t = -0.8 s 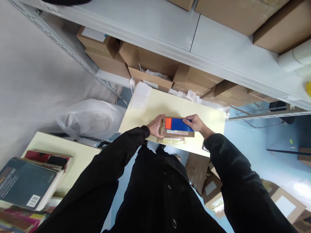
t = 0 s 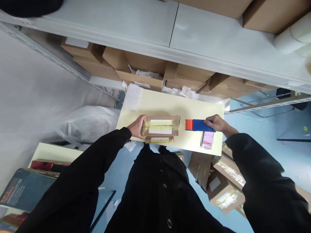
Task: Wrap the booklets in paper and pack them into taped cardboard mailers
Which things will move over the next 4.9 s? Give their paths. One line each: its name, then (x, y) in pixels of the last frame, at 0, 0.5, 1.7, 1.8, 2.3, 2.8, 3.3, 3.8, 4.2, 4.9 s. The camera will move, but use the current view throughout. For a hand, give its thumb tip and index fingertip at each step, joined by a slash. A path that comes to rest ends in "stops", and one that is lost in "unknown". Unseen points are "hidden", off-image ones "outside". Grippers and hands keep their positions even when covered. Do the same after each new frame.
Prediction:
small brown cardboard mailer box: (161, 128) (157, 128) (159, 128) (158, 127) (156, 124) (157, 124) (160, 126) (163, 124) stops
blue and orange tape dispenser: (199, 126) (197, 126) (193, 129) (194, 129) (193, 136) (191, 157) stops
left hand: (145, 136)/(147, 116) (141, 136)/(143, 115) (152, 137)/(153, 115) (149, 135)/(145, 114) (142, 130)/(142, 129) (143, 131)/(144, 128) (146, 126)/(145, 117) (142, 122)/(147, 122) (144, 134)/(146, 127) (146, 119)/(144, 120)
right hand: (203, 121)/(211, 126) (190, 124)/(198, 126) (194, 124)/(198, 126) (195, 127)/(197, 128) (187, 137)/(189, 134) (167, 135)/(170, 122) (176, 128)/(175, 124) (183, 133)/(180, 128) (172, 143)/(178, 133) (181, 129)/(184, 124)

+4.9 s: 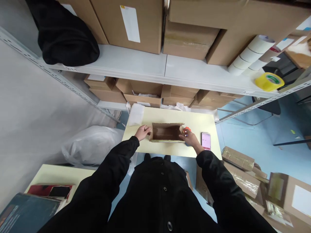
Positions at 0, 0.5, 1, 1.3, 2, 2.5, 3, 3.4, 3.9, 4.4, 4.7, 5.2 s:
white paper-wrapped booklet: (137, 115) (137, 115) (137, 115) (137, 115) (137, 115) (137, 115) (137, 115) (137, 113) (137, 114) (132, 112) (152, 110) (166, 128)
left hand: (151, 128)/(149, 130) (157, 130)/(157, 130) (156, 144)/(156, 127) (153, 146)/(154, 123) (155, 146)/(155, 123) (155, 144)/(156, 122) (152, 137)/(151, 121) (137, 119)/(131, 118) (138, 122)/(133, 118) (127, 118)/(125, 115) (142, 112)/(142, 109) (159, 127)/(160, 125)
right hand: (180, 134)/(182, 130) (179, 136)/(174, 135) (178, 144)/(175, 129) (180, 145)/(177, 123) (182, 143)/(181, 125) (180, 145)/(178, 123) (181, 145)/(179, 124) (181, 145)/(178, 124) (181, 144)/(178, 124) (180, 144)/(179, 122) stops

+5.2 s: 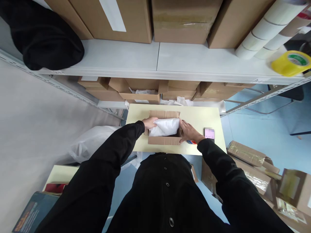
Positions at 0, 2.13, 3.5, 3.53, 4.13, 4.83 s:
blue and orange tape dispenser: (191, 141) (191, 141) (190, 132) (190, 132) (166, 121) (164, 122)
left hand: (156, 127)/(158, 124) (150, 132)/(152, 125) (151, 132)/(153, 124) (151, 132)/(154, 124) (151, 132)/(154, 125) (151, 118)/(154, 121)
right hand: (180, 143)/(180, 118) (180, 134)/(178, 125) (188, 139)/(191, 135) (189, 138)/(191, 134) (170, 115)/(171, 120) (167, 117)/(169, 121)

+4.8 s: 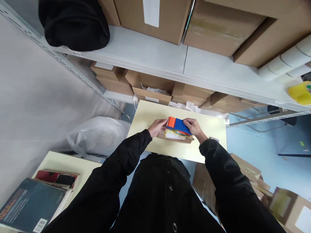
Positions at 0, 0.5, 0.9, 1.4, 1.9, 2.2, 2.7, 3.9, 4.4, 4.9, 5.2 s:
blue and orange tape dispenser: (179, 126) (179, 126) (179, 126) (177, 126) (181, 126) (185, 128) (183, 129) (187, 130) (212, 138) (202, 136) (200, 136)
left hand: (169, 119)/(169, 123) (169, 123)/(167, 124) (169, 124)/(167, 125) (166, 123)/(165, 125) (164, 123)/(161, 124) (157, 122)/(154, 124) (157, 128)/(153, 127) (163, 139)/(167, 120) (162, 137)/(166, 120) (182, 151)/(194, 138) (181, 145)/(192, 137)
right hand: (183, 121)/(183, 125) (184, 121)/(182, 125) (183, 122)/(182, 126) (183, 122)/(181, 126) (184, 122)/(182, 126) (188, 123)/(186, 126) (187, 125)/(185, 127) (189, 126)/(188, 129) (214, 134)/(212, 136) (203, 133)/(206, 135) (202, 133)/(203, 135)

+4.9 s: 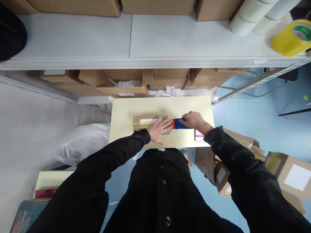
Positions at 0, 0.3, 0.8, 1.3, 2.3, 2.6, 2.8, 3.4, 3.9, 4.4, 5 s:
small brown cardboard mailer box: (151, 124) (150, 124) (149, 124) (148, 124) (149, 125) (148, 125) (146, 130) (148, 125) (150, 125) (158, 126) (158, 126)
blue and orange tape dispenser: (180, 124) (178, 124) (187, 115) (182, 124) (182, 125) (182, 125) (182, 125) (182, 125) (183, 124) (188, 133) (185, 135)
left hand: (162, 144)/(172, 127) (161, 138)/(171, 126) (167, 139)/(171, 126) (144, 123)/(137, 109) (136, 137)/(136, 125) (134, 132)/(135, 124) (131, 125)/(133, 126) (135, 125)/(129, 115) (161, 119)/(163, 114) (187, 122)/(182, 125) (175, 121)/(171, 121)
right hand: (179, 120)/(185, 121) (179, 120)/(182, 121) (192, 115)/(193, 115) (186, 129)/(185, 121) (163, 135)/(168, 120) (162, 132)/(165, 119) (161, 124)/(162, 120) (168, 124)/(171, 121) (179, 131)/(180, 131) (191, 138)/(189, 141) (188, 135)/(183, 141)

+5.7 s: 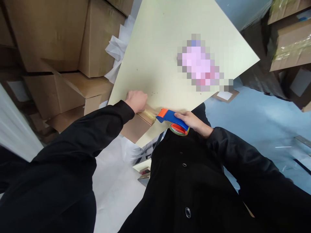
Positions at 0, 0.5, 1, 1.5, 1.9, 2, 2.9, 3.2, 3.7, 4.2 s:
small brown cardboard mailer box: (138, 123) (136, 125) (134, 122) (134, 127) (133, 128) (133, 129) (134, 142) (140, 142) (135, 135) (127, 136)
blue and orange tape dispenser: (173, 121) (169, 121) (168, 121) (168, 120) (157, 104) (155, 103) (156, 115) (159, 115) (184, 110) (149, 108)
left hand: (145, 107)/(143, 104) (143, 106)/(142, 100) (139, 100)/(133, 90) (140, 125)/(141, 113) (135, 116)/(131, 109) (134, 114)/(130, 109) (134, 132)/(121, 120) (143, 142)/(139, 123) (140, 140)/(131, 121) (145, 142)/(123, 123)
right hand: (173, 114)/(173, 119) (170, 114)/(168, 118) (170, 115)/(168, 120) (170, 112)/(170, 118) (157, 92)/(158, 99) (155, 91)/(156, 98) (152, 104)/(154, 109) (154, 104)/(157, 109) (179, 100)/(182, 105) (143, 98)/(147, 103)

